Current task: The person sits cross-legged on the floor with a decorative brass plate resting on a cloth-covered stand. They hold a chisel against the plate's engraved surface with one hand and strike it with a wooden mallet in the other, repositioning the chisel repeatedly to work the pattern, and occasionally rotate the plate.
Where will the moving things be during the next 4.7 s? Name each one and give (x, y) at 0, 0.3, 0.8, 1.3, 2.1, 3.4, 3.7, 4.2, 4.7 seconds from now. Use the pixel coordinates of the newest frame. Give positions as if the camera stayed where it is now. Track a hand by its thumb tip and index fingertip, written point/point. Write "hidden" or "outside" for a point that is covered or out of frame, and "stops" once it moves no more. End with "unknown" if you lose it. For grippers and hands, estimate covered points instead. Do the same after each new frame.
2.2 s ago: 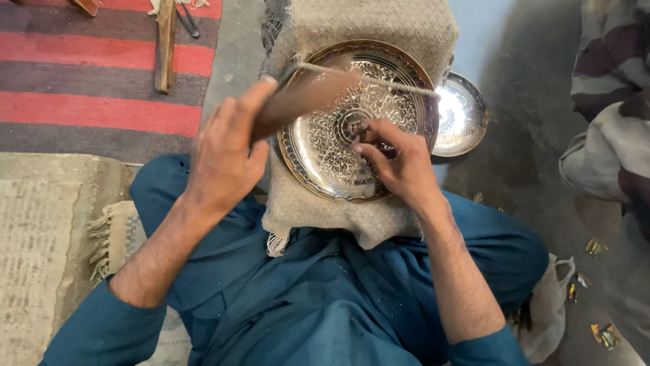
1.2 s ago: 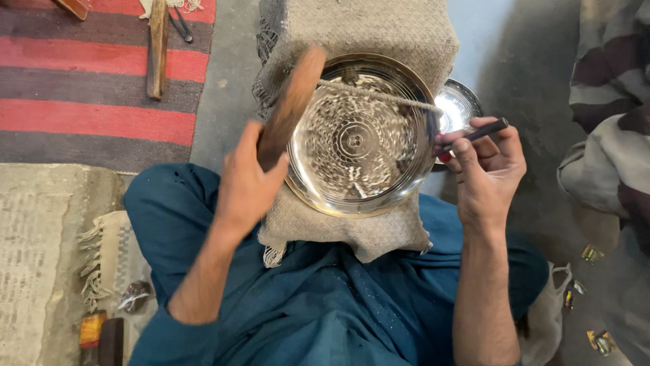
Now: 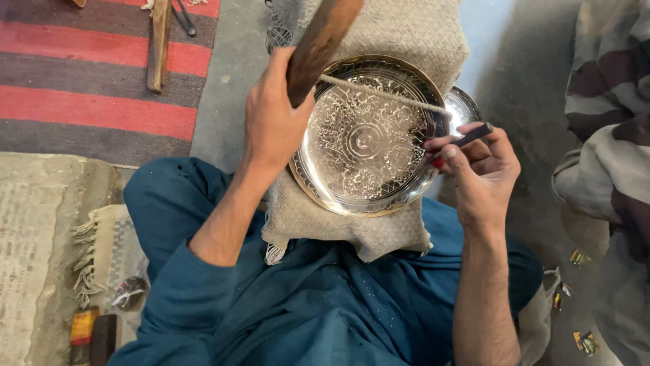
wooden mallet stick: (316, 53) (290, 127) (294, 93) (304, 156) (309, 128) (283, 142) (309, 127) (281, 133) (177, 253)
small dark metal chisel: (461, 141) (437, 151) (370, 145) (370, 147) (369, 144) (367, 147) (368, 144) (403, 133) hidden
left hand: (310, 86)/(295, 55) (297, 161)/(275, 139) (293, 129)/(275, 97) (275, 194)/(287, 134) (274, 167)/(285, 101) (262, 142)/(303, 102) (274, 154)/(291, 98) (254, 167)/(261, 112) (190, 276)/(167, 251)
right hand: (448, 146)/(460, 129) (425, 162)/(434, 140) (370, 163)/(373, 134) (367, 161)/(370, 138) (365, 159)/(369, 134) (367, 157)/(369, 135) (365, 158)/(368, 134) (400, 143)/(403, 125) (427, 122)/(432, 116)

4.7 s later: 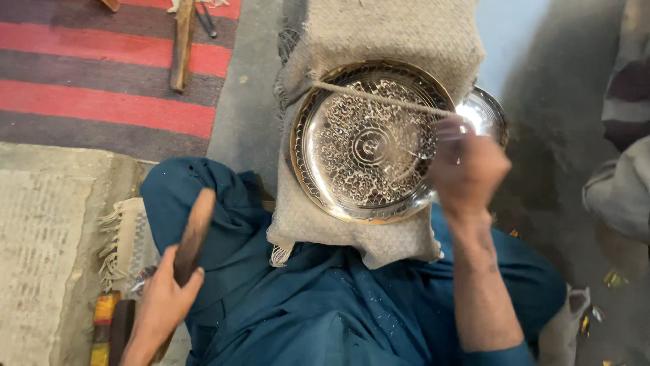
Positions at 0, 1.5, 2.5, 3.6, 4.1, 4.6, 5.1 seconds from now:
wooden mallet stick: (190, 247) (292, 309) (261, 286) (220, 305) (262, 215) (261, 191) (255, 183)
small dark metal chisel: hidden (483, 205) hidden (344, 179) (338, 181) (334, 181) (341, 177)
left hand: (202, 270)/(183, 244) (300, 295)/(291, 289) (293, 149)/(297, 119) (211, 337)/(228, 281) (259, 248)/(257, 209) (251, 218)/(259, 166) (250, 218)/(250, 165)
right hand: (441, 127)/(446, 121) (470, 186)/(483, 179) (426, 179)/(422, 181) (344, 194)/(342, 172) (343, 196)/(339, 172) (339, 199)/(333, 179) (345, 192)/(340, 170)

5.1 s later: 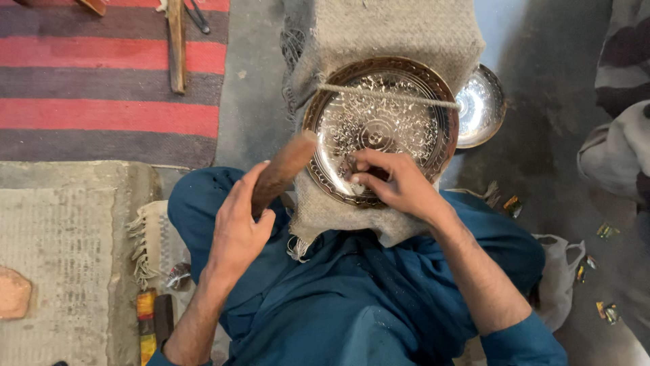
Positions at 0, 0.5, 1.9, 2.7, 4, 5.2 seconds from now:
wooden mallet stick: (274, 181) (282, 171) (279, 170) (276, 172) (274, 160) (276, 162)
left hand: (270, 211)/(265, 163) (270, 202)/(267, 149) (265, 190)/(273, 143) (262, 188)/(273, 145) (262, 172)/(285, 129) (265, 173)/(287, 130)
right hand: (356, 179)/(350, 159) (354, 183)/(349, 155) (354, 180)/(351, 155) (355, 179)/(351, 157) (359, 178)/(361, 156) (359, 174)/(362, 151)

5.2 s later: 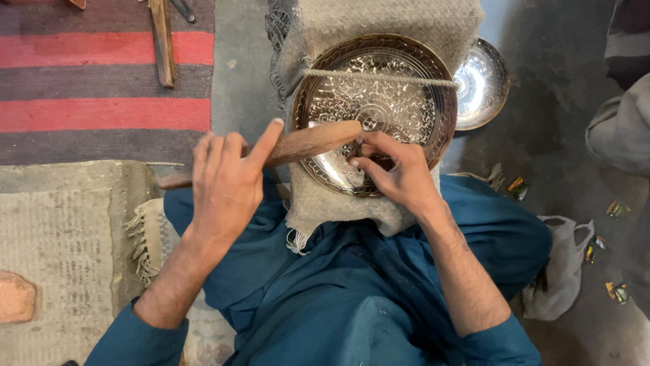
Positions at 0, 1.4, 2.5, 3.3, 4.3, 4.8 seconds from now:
wooden mallet stick: (266, 154) (268, 151) (290, 129) (288, 135) (285, 135) (298, 126)
left hand: (258, 166)/(277, 120) (259, 164)/(277, 117) (267, 165)/(277, 101) (267, 165)/(284, 107) (266, 147)/(294, 101) (274, 151)/(290, 97)

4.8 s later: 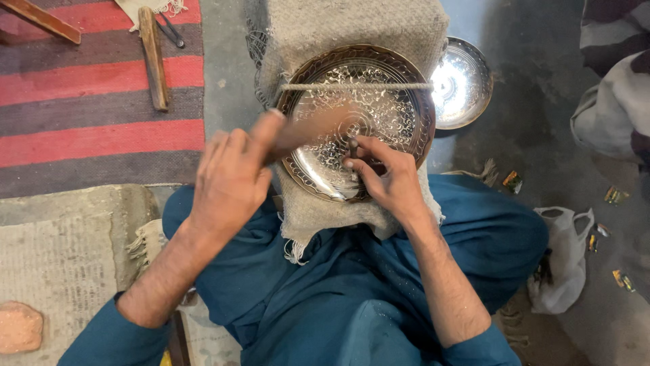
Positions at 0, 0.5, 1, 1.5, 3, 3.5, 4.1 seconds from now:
wooden mallet stick: (284, 138) (266, 148) (271, 137) (288, 148) (286, 129) (279, 130) (278, 129)
small dark metal chisel: (352, 149) (353, 150) (352, 150) (374, 152) (374, 153) (369, 157) (370, 156)
left hand: (263, 164)/(273, 111) (256, 159)/(274, 115) (251, 151)/(270, 106) (264, 179)/(279, 125) (270, 149)/(302, 99) (278, 138)/(315, 92) (278, 136)/(314, 93)
right hand: (349, 162)/(353, 140) (347, 162)/(351, 138) (347, 162)/(353, 139) (365, 165)/(372, 148) (362, 157)/(377, 140) stops

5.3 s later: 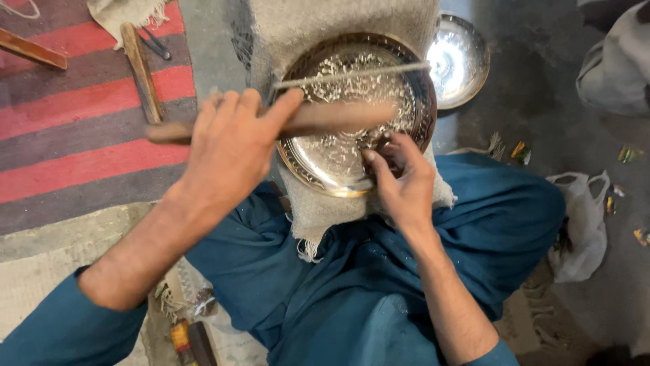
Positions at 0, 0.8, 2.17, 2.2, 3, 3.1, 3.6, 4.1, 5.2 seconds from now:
wooden mallet stick: (272, 123) (272, 118) (281, 118) (285, 116) (286, 113) (327, 108) (281, 117) (293, 103) (266, 188)
small dark metal chisel: (381, 144) (381, 150) (381, 151) (381, 151) (383, 147) (383, 145) (381, 148) (382, 146) (353, 146)
left hand: (268, 132)/(295, 89) (281, 121)/(327, 85) (290, 133)/(331, 83) (288, 131)/(332, 87) (289, 122)/(325, 82) (289, 129)/(324, 83) (287, 121)/(327, 85) (288, 113)/(325, 69) (266, 228)/(252, 187)
right hand: (366, 149)/(377, 129) (368, 153)/(381, 139) (369, 150)/(384, 139) (369, 150)/(383, 140) (370, 151)/(384, 139) (370, 153)/(385, 136) (370, 153)/(383, 136) (369, 151)/(383, 131) (356, 162)/(355, 133)

